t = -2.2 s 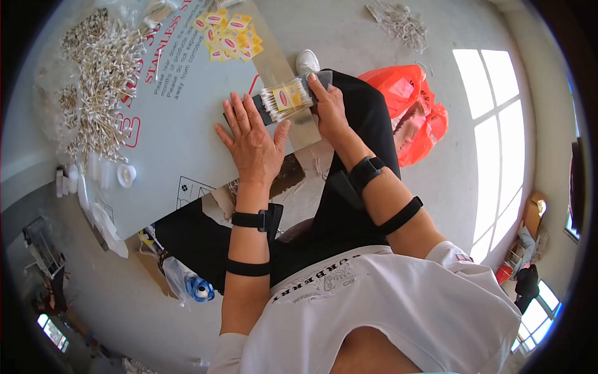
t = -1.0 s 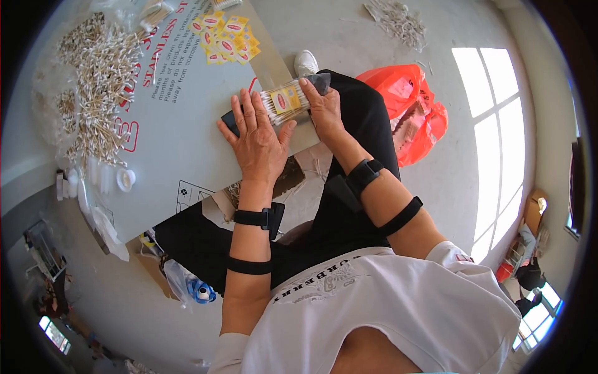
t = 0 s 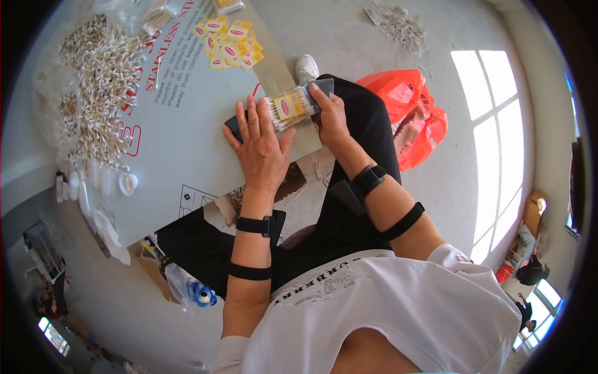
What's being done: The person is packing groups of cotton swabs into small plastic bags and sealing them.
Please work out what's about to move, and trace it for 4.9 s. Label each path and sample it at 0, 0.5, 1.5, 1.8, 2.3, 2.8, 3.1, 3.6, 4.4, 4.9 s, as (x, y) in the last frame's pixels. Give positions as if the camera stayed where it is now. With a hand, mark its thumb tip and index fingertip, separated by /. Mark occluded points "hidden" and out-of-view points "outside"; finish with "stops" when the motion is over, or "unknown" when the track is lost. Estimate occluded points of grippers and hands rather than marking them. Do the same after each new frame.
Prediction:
clear plastic bag with yellow label: (301, 101) (307, 96) (300, 94) (282, 99) (266, 96) stops
dark flat metal plate: (258, 118) (255, 121) (252, 123) (244, 126) stops
left hand: (290, 131)/(260, 101) (293, 129)/(270, 92) (294, 134)/(266, 97) (207, 137)/(187, 122) (132, 113)/(125, 102) (175, 110)/(166, 103) (153, 131)/(147, 114) (188, 126)/(182, 124) (170, 131)/(160, 133) (168, 131)/(160, 133)
right hand: (308, 88)/(304, 93) (301, 103)/(302, 99) (298, 102)/(297, 100) (312, 85)/(317, 79) (179, 66)/(169, 59) (183, 83)/(186, 73) (157, 89)/(165, 79) (172, 83)/(176, 78) (196, 91)/(196, 86) (195, 97)/(195, 94)

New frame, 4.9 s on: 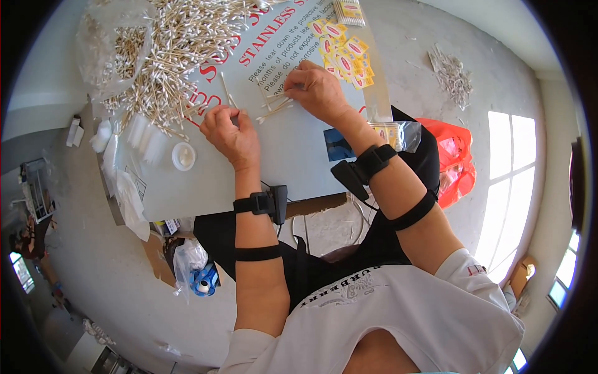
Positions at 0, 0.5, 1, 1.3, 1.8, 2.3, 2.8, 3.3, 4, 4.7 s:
left hand: (243, 113)/(236, 112) (243, 116)/(236, 116) (265, 94)/(258, 88) (240, 103)/(236, 92) (224, 101)/(210, 79) (256, 100)/(256, 85) (261, 101)/(259, 98) (271, 99)/(261, 70) (225, 90)/(225, 85) (259, 149)/(258, 142)
right hand: (289, 91)/(290, 88) (289, 122)/(289, 119) (290, 125)/(292, 118) (286, 118)/(289, 110) (228, 71)/(228, 66) (272, 86)/(275, 79) (242, 54)/(248, 47) (281, 73)/(281, 68) (273, 81)/(276, 78) (274, 77)/(277, 72)

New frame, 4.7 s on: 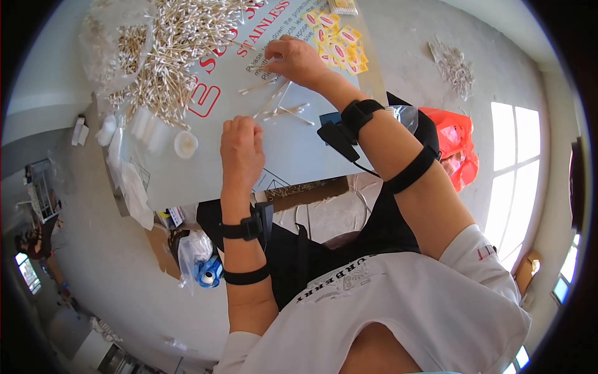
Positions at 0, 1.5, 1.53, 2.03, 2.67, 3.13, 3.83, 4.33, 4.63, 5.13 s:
row of cotton swabs: hidden hidden hidden (289, 130) (292, 132) (298, 133) (295, 137) stops
left hand: (257, 137)/(255, 131) (287, 146)/(285, 139) (287, 145)/(284, 137) (283, 140)/(277, 128) (284, 141)/(281, 132) (288, 140)/(286, 134) (289, 141)/(285, 134) (262, 132)/(266, 124) (259, 128)/(258, 121) (259, 126)/(258, 121)
right hand: (269, 68)/(272, 63) (298, 110)/(302, 109) (298, 111)/(301, 110) (299, 114)/(301, 113) (311, 118)/(312, 115) (313, 121)/(315, 119) (306, 127)/(308, 126) (307, 127)/(309, 125) (307, 127)/(309, 125) (305, 139)/(306, 136)

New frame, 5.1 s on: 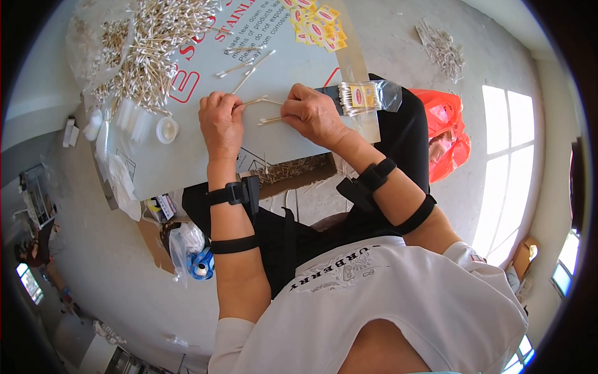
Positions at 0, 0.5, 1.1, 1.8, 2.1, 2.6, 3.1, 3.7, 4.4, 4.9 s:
row of cotton swabs: (275, 121) (275, 121) (275, 121) (275, 121) (275, 121) (275, 121) (275, 121) (275, 121) (285, 106) (279, 106)
left hand: (241, 108)/(239, 102) (240, 109)/(237, 104) (263, 100)/(259, 97) (262, 100)/(259, 96) (255, 84)/(248, 80) (238, 77)/(235, 69) (263, 94)/(262, 89) (244, 83)/(234, 64) (289, 121)/(268, 89) (277, 120)/(256, 85)
right hand: (287, 117)/(288, 115) (288, 108)/(290, 104) (285, 100)/(283, 97) (288, 105)/(291, 105) (290, 107)/(291, 105) (285, 82)/(286, 78) (280, 76)/(283, 70) (238, 29)/(241, 26) (295, 85)/(294, 81) (291, 184)/(285, 180)

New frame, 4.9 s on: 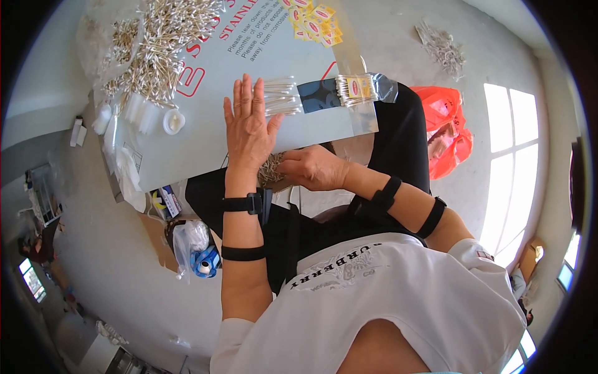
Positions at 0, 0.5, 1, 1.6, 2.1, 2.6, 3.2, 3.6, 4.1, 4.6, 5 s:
left hand: (278, 112)/(258, 79) (300, 100)/(271, 72) (260, 84)/(243, 64) (296, 115)/(275, 78) (277, 90)/(252, 70) (293, 114)/(271, 78) (298, 121)/(278, 86) (301, 124)/(280, 86) stops
right hand: (292, 174)/(286, 170) (310, 89)/(307, 74) (295, 81)/(292, 69) (298, 99)/(299, 97) (302, 83)/(300, 67) (297, 107)/(290, 77) (299, 114)/(287, 91) (302, 108)/(296, 93) (306, 104)/(308, 99) (310, 104)/(312, 102) (312, 103)/(311, 99)

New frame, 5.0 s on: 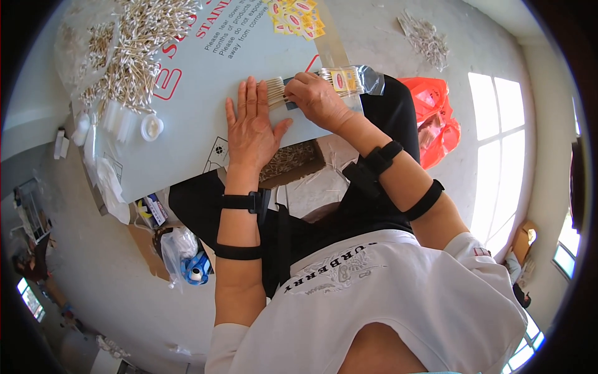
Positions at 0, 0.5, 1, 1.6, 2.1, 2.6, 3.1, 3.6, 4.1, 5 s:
row of cotton swabs: (268, 94) (268, 93) (271, 96) (272, 96) (283, 94) (302, 89) (306, 88) (310, 88) (318, 84) (319, 84)
left hand: (285, 120)/(261, 82) (287, 118)/(261, 81) (288, 117)/(261, 80) (286, 117)/(262, 82) (297, 115)/(274, 79) (313, 113)/(292, 75) unknown
right hand: (294, 99)/(293, 95) (294, 98)/(295, 94) (297, 107)/(296, 102) (294, 106)/(280, 81) (330, 96)/(333, 64) (326, 100)/(333, 64) (323, 105)/(335, 63) (322, 103)/(337, 62) (324, 101)/(336, 62) (326, 99)/(334, 64)

